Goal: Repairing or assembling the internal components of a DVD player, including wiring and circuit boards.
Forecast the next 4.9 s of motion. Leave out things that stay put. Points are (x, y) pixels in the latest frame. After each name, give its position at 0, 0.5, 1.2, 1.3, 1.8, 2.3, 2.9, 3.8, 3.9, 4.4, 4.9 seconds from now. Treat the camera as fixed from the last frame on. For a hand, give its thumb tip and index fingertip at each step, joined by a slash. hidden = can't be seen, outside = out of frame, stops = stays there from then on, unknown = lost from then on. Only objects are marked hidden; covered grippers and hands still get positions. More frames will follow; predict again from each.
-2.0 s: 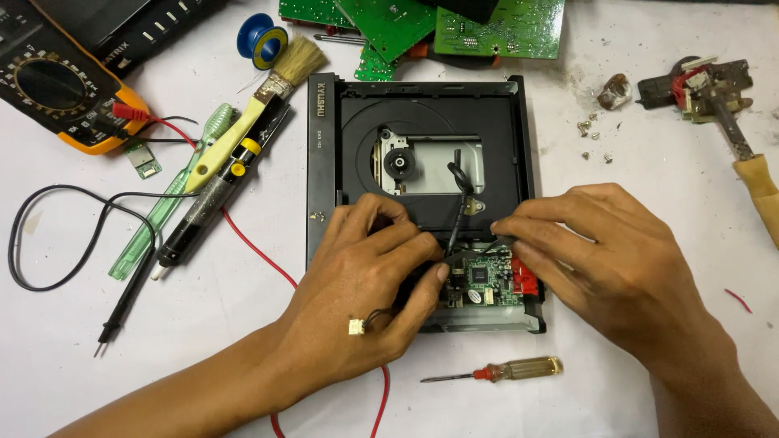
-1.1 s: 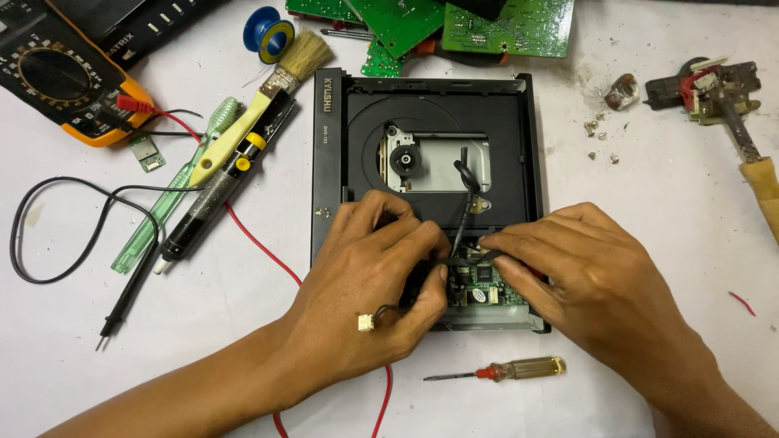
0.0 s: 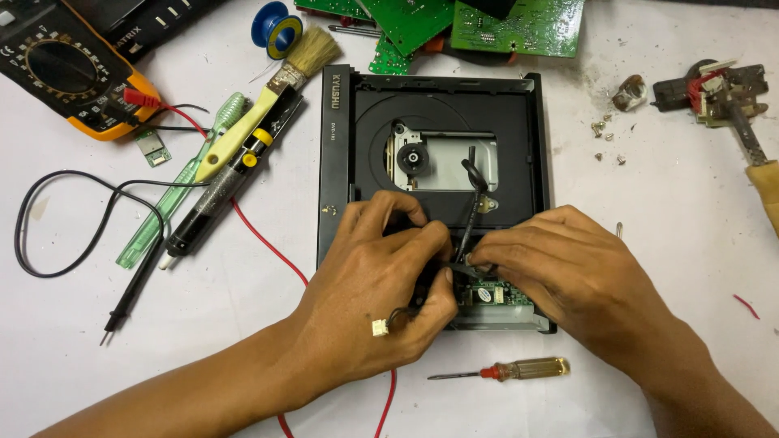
flat black ribbon cable bundle with white plugs: (465, 269) (460, 274) (454, 273) (453, 273) (454, 271) (458, 271) (457, 270) (455, 272) (458, 270) (449, 278) (472, 281)
thin black wire with white plug: (398, 313) (401, 321) (400, 319) (400, 319) (399, 316) (403, 314) (401, 304) (404, 304) (401, 304) (367, 290) (375, 295)
left hand: (445, 277)/(435, 271) (437, 291)/(429, 283) (435, 288)/(432, 271) (434, 287)/(432, 270) (433, 278)/(435, 257) (436, 278)/(436, 256) (432, 272)/(437, 249) (433, 274)/(436, 249) (436, 273)/(435, 256) (432, 243)/(445, 251) (453, 269)/(453, 250)
right hand: (491, 272)/(477, 256) (488, 260)/(468, 250) (487, 256)/(467, 248) (490, 255)/(467, 248) (488, 257)/(462, 247) (478, 267)/(469, 250) (481, 266)/(472, 248) (479, 261)/(470, 257) (481, 265)/(471, 256) (441, 323)/(472, 283) (499, 303)/(490, 275)

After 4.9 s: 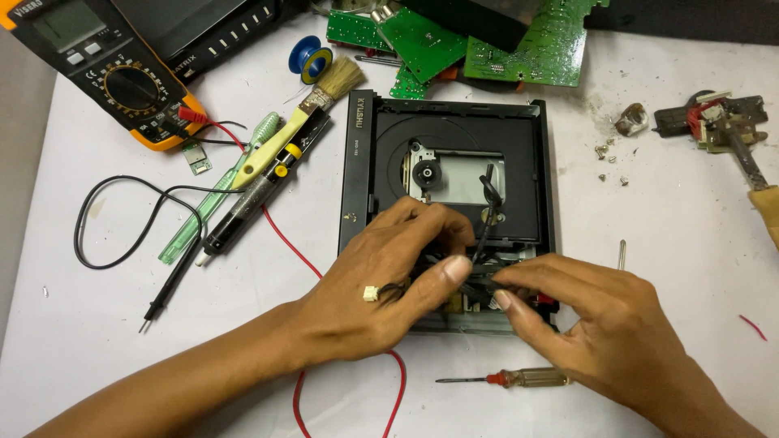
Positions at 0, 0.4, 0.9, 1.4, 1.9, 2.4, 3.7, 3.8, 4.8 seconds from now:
flat black ribbon cable bundle with white plugs: (480, 282) (481, 271) (478, 273) (475, 281) (483, 290) (478, 285) (456, 279) (453, 280) (478, 281)
thin black wire with white plug: (392, 288) (456, 324) stops
left hand: (462, 263)/(463, 252) (438, 289)/(471, 238) (424, 265)/(466, 233) (451, 274)/(477, 241) (460, 271)/(468, 267) (453, 264)/(459, 258) (446, 266)/(451, 224) (444, 264)/(452, 226) (455, 281)/(465, 235)
right hand: (505, 306)/(497, 280) (539, 280)/(532, 257) (528, 296)/(522, 273) (528, 303)/(522, 283) (527, 319)/(515, 294) (498, 305)/(507, 264) (464, 299)/(474, 291) (460, 301)/(472, 280) (504, 260)/(521, 246)

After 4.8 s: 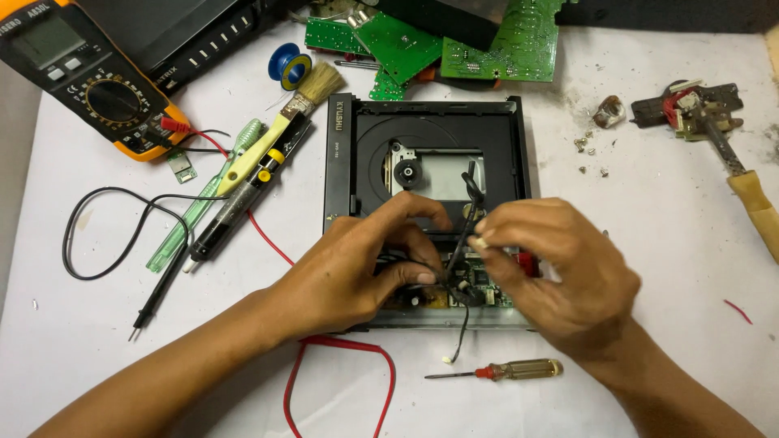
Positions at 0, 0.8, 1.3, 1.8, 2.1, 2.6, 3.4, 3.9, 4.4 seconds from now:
flat black ribbon cable bundle with white plugs: (455, 274) (460, 257) (460, 272) (463, 272) (456, 274) (465, 286) (461, 284) (462, 287) (471, 257)
left hand: (435, 275)/(442, 230) (426, 265)/(461, 272) (437, 286)/(466, 297) (406, 274)/(443, 280) (416, 304)/(426, 291) (430, 299)/(437, 284) (437, 298)/(439, 281) (439, 297)/(436, 282) (435, 297)/(445, 263)
right hand: (479, 252)/(494, 237) (516, 294)/(496, 280) (498, 303)/(490, 280) (495, 301)/(484, 282) (486, 300)/(480, 284) (489, 306)/(493, 302) (495, 300)/(499, 304) (493, 297)/(508, 310) (493, 265)/(485, 245)

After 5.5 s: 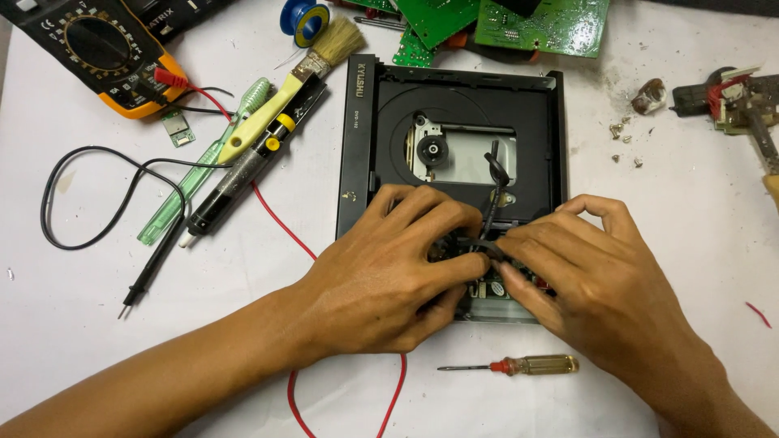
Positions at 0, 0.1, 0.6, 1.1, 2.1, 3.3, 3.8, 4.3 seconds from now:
left hand: (459, 282)/(472, 270) (460, 283)/(475, 264) (458, 279)/(471, 255) (452, 275)/(466, 276) (420, 188)/(433, 177) (451, 231)/(453, 226) (451, 228)/(460, 219) (444, 232)/(464, 224)
right hand: (501, 258)/(502, 243) (499, 260)/(503, 246) (496, 261)/(501, 246) (509, 264)/(510, 245) (571, 196)/(563, 175) (495, 292)/(483, 269) (509, 277)/(507, 255) (539, 297)/(524, 281)

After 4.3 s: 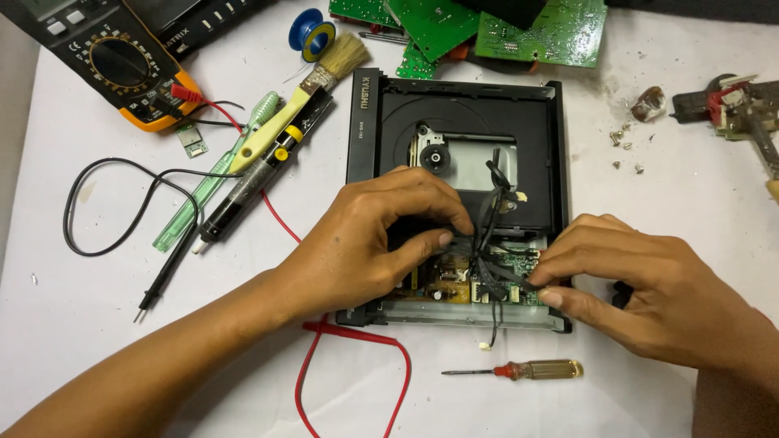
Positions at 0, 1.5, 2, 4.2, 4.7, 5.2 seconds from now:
left hand: (451, 237)/(470, 229) (475, 320)/(476, 303) (462, 274)/(471, 273) (476, 296)/(456, 279) (479, 305)/(480, 282) (481, 293)/(483, 283)
right hand: (544, 301)/(530, 285) (520, 304)/(506, 277) (516, 282)/(507, 255) unknown

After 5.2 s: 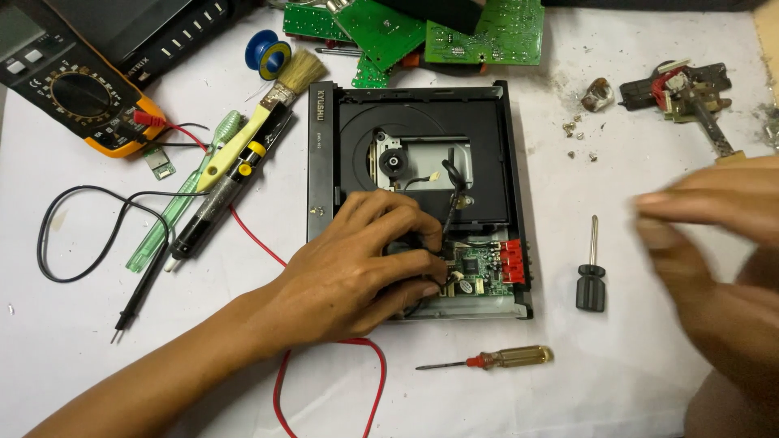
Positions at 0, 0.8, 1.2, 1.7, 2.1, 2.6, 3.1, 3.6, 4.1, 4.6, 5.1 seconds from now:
flat black ribbon cable bundle with white plugs: (436, 249) (433, 217) (442, 237) (431, 250) (431, 261) (422, 240) (434, 262) (435, 262) (436, 262) (432, 259) (437, 271)
thin black wire with white plug: hidden hidden (422, 304) (422, 304) (422, 304) (411, 306) (464, 295) (468, 288) (465, 271) (462, 307) (462, 307)
left hand: (440, 284)/(442, 274) (426, 289)/(428, 284) (439, 285)/(421, 266) (416, 222)/(418, 205) (418, 227)/(414, 210) (415, 223)/(411, 206) (417, 225)/(414, 208) (418, 226)/(415, 212) (420, 228)/(415, 212) (423, 248)/(422, 241) (404, 292)/(415, 291)
right hand: (648, 209)/(640, 207) (433, 203)/(429, 190) (505, 219)/(503, 197) (493, 246)/(495, 219) (447, 291)/(444, 267) (418, 311)/(409, 303) (488, 321)/(469, 308) (486, 315)/(476, 296) (499, 285)/(478, 271) (530, 271)/(515, 253) (495, 272)/(489, 256)

